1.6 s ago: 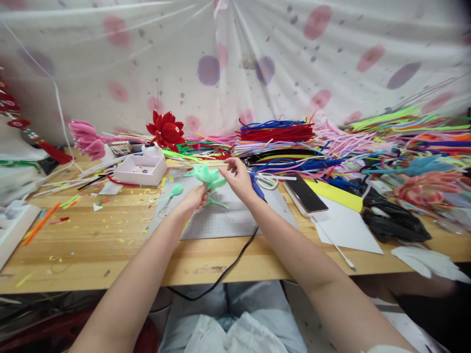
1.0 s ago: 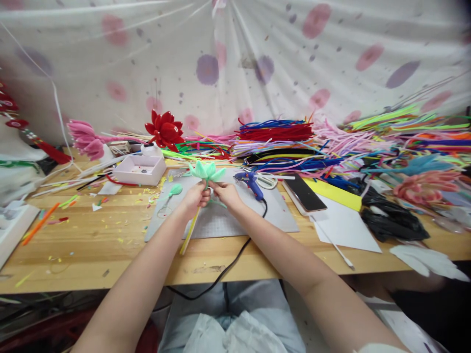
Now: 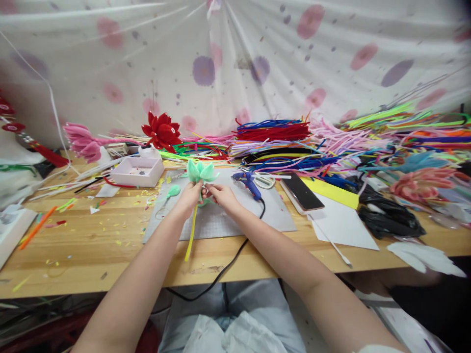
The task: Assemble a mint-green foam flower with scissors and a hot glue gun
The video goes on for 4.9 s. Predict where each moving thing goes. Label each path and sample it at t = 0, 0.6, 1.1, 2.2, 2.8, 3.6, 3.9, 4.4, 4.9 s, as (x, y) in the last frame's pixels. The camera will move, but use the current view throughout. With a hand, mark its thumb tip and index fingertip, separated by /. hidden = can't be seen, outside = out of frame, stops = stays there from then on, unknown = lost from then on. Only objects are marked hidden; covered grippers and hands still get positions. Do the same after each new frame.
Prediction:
mint-green flower with yellow stem: (200, 176) (199, 175) (201, 176) (199, 171) (197, 166) (194, 173) (189, 170) stops
mint-green petal: (206, 201) (206, 201) (206, 201) (206, 201) (206, 201) (202, 200) (208, 193) (214, 188) (215, 186)

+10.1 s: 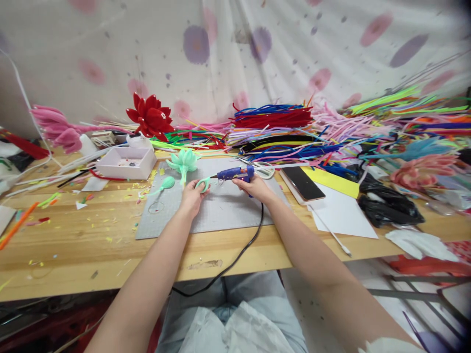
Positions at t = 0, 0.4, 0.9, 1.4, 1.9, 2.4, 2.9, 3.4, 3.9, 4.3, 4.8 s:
mint-green petal: (204, 183) (204, 183) (204, 183) (204, 184) (204, 184) (204, 183) (204, 182) (200, 176) (216, 173) (226, 167) (225, 160)
blue hot glue gun: (238, 175) (238, 174) (238, 174) (236, 175) (236, 174) (237, 173) (247, 169) stops
left hand: (206, 183)/(203, 182) (205, 183)/(202, 181) (205, 183)/(203, 181) (206, 182)/(203, 181) (206, 183)/(203, 181) (206, 183)/(203, 181) (206, 182)/(202, 181) (201, 174)/(195, 170) (215, 172)/(212, 171) (193, 167)/(189, 166) (183, 165)/(183, 165)
right hand: (232, 179)/(239, 187) (231, 179)/(238, 185) (231, 179)/(238, 186) (229, 181)/(235, 186) (230, 180)/(237, 186) (232, 179)/(239, 186) (241, 174)/(247, 183) (240, 177)/(247, 176) (224, 184)/(226, 179) (226, 168)/(231, 165) (227, 161)/(228, 160)

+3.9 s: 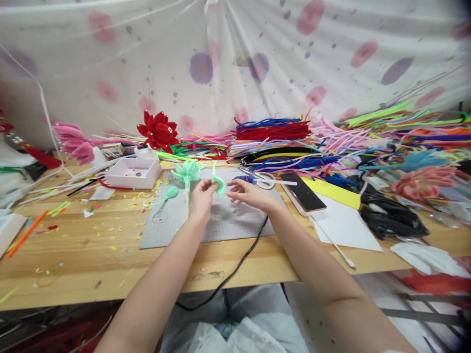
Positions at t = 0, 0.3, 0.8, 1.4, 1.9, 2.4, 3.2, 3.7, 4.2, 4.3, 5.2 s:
mint-green flower with yellow stem: (187, 176) (187, 172) (183, 168) (196, 177) (200, 180) (201, 180) (201, 179) (200, 178) (202, 178) (201, 178) (204, 172)
mint-green petal: (219, 183) (228, 178) (227, 172) (215, 159) (207, 168) (206, 170) hidden hidden hidden hidden hidden
left hand: (218, 183)/(215, 181) (197, 177)/(193, 177) (188, 175)/(188, 175) (193, 179)/(198, 185) (197, 179)/(207, 187) (198, 180)/(208, 188) (209, 184)/(209, 191) (200, 181)/(202, 188) (203, 181)/(200, 193) (204, 180)/(200, 193) (206, 182)/(208, 188)
right hand: (227, 194)/(229, 189) (228, 178)/(233, 175) (229, 172)/(230, 171) (216, 160)/(218, 163) (201, 169)/(207, 172) (201, 172)/(207, 175) (200, 174)/(207, 173) (207, 186)/(211, 199) (203, 182)/(208, 198) (203, 181)/(208, 197) (201, 176)/(209, 185)

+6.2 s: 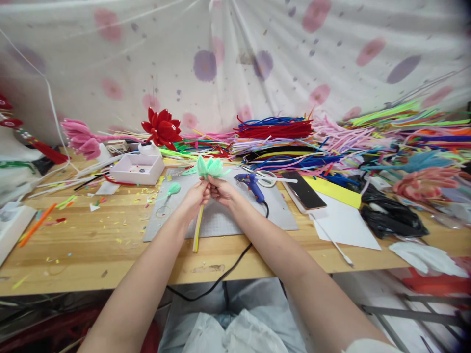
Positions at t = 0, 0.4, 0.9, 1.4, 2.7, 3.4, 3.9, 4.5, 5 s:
mint-green flower with yellow stem: (208, 171) (207, 168) (206, 168) (203, 166) (150, 154) (201, 170) stops
mint-green petal: (174, 188) (174, 188) (174, 188) (174, 188) (174, 187) (215, 193) (219, 195) (211, 191) (218, 193)
left hand: (209, 178)/(208, 187) (209, 177)/(208, 183) (208, 177)/(210, 183) (205, 176)/(205, 181) (155, 165)/(158, 166) (202, 178)/(202, 182) (222, 187)/(223, 184) (210, 187)/(207, 184) (218, 193)/(217, 189)
right hand: (205, 174)/(202, 180) (205, 170)/(203, 179) (206, 170)/(210, 181) (203, 168)/(208, 179) (185, 187)/(179, 185) (224, 194)/(218, 192) (217, 196)/(218, 190) (218, 194)/(218, 193) (224, 191)/(224, 191)

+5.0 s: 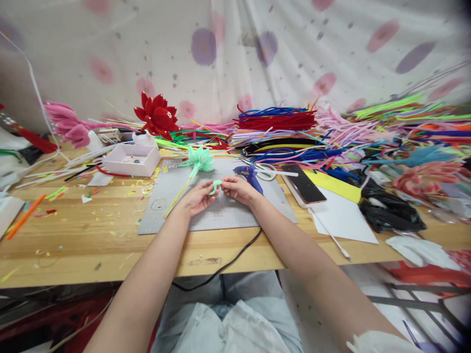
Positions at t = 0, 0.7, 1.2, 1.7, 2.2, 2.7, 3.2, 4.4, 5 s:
mint-green petal: (216, 185) (216, 183) (204, 178) stops
blue hot glue gun: (249, 175) (249, 175) (249, 175) (249, 176) (244, 174) (237, 176) stops
left hand: (216, 186)/(215, 182) (214, 184)/(213, 180) (207, 177)/(202, 177) stops
right hand: (222, 184)/(222, 184) (220, 181)/(220, 182) (222, 182)/(219, 173) (248, 183)/(253, 181) (238, 177)/(240, 185) (230, 181)/(236, 189) stops

